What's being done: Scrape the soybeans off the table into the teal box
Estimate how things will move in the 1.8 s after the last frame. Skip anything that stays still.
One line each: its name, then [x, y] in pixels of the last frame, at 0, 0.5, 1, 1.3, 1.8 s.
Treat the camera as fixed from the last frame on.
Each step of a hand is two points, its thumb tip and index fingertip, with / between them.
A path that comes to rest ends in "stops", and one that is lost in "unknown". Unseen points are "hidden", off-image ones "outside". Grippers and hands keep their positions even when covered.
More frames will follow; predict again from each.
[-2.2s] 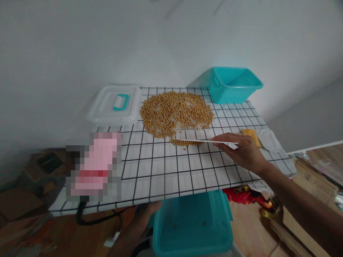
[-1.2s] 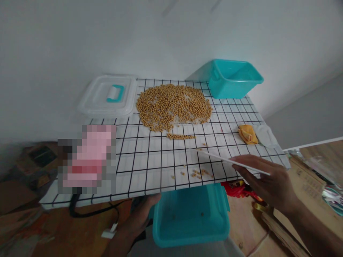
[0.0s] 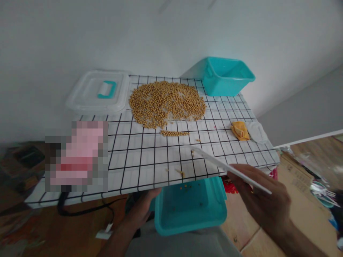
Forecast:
white slotted plastic scraper: [226, 167] [214, 140] [211, 142] [207, 153] [198, 167]
right hand: [231, 178]/[225, 169] [222, 143]/[216, 139] [221, 146]/[215, 141] [219, 157]/[211, 150] [215, 176]/[205, 167]

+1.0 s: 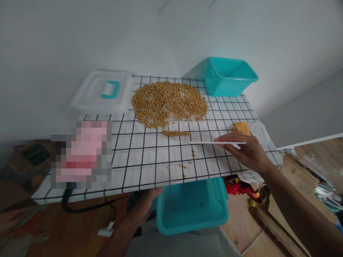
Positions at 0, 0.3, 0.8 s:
white slotted plastic scraper: [212, 143] [208, 153] [199, 168]
right hand: [222, 146]/[217, 142] [221, 157]/[213, 151] [216, 176]/[206, 168]

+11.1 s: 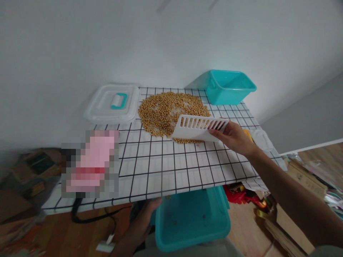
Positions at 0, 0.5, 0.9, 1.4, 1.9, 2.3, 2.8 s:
white slotted plastic scraper: [198, 128] [199, 133] [214, 134] [232, 149] [227, 160] [223, 176] [216, 152]
teal plastic box: hidden [193, 218] [195, 217] [205, 211] [205, 210] [204, 211] [200, 213]
small bunch of soybeans: [186, 141] [189, 150] [192, 163] [197, 174] [197, 174] [197, 183] [192, 209]
right hand: [212, 132]/[207, 125] [213, 137]/[209, 131] [225, 140]/[221, 134] [241, 156]/[238, 148] [241, 169]/[237, 163] [237, 184]/[231, 176] [228, 160]/[224, 155]

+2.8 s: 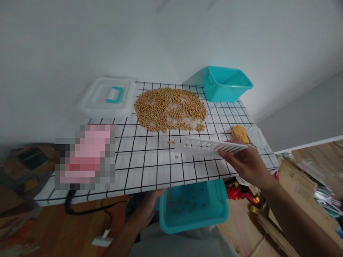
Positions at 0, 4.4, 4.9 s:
white slotted plastic scraper: [210, 147] [199, 169] [187, 131]
teal plastic box: [193, 206] [187, 209] [187, 211]
small bunch of soybeans: [186, 203] [165, 194] [164, 195]
left hand: [167, 186]/[170, 189] [158, 189]/[164, 192] [155, 189]/[162, 189]
right hand: [221, 155]/[218, 150] [215, 172]/[209, 167] [202, 134]/[196, 127]

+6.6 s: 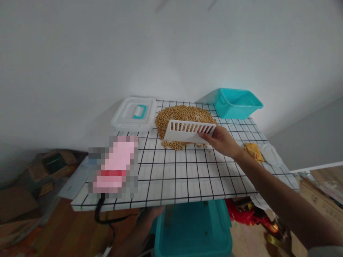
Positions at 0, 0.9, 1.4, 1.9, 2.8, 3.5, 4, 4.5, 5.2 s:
white slotted plastic scraper: [189, 132] [183, 144] [178, 157] [180, 164] [186, 186] [183, 199] [166, 163] [176, 217] [187, 155]
teal plastic box: hidden [183, 234] [175, 236] [176, 235] [179, 234] [178, 234] [174, 233] [174, 240] [176, 232]
small bunch of soybeans: hidden [160, 213] [154, 214] stops
small bunch of soybeans: [175, 146] [172, 154] [169, 175] [169, 186] [171, 188] [164, 200] [160, 189] hidden hidden
right hand: [200, 134]/[196, 130] [196, 147]/[192, 143] [192, 158]/[186, 152] [193, 168]/[187, 162] [202, 191]/[193, 184] [199, 213]/[191, 203] [183, 168]/[177, 163] [202, 220]/[190, 212] [199, 161]/[196, 155]

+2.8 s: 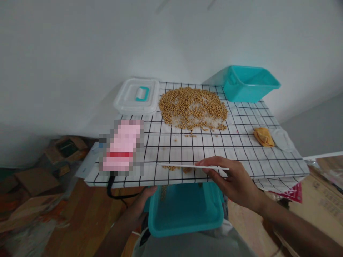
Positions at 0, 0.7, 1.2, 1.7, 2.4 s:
white slotted plastic scraper: [193, 166] [191, 178] [172, 144] [184, 194] [193, 137]
teal plastic box: [185, 209] [184, 209] [180, 209] [180, 214] [183, 208]
small bunch of soybeans: [178, 168] [171, 179] [167, 169] hidden hidden
left hand: [158, 186]/[162, 190] [158, 187]/[161, 192] [152, 187]/[155, 190] [152, 194]/[154, 193] [155, 186]/[157, 192]
right hand: [209, 171]/[200, 165] [206, 191]/[199, 181] [189, 149]/[183, 144] [209, 198]/[198, 190] [206, 142]/[203, 137]

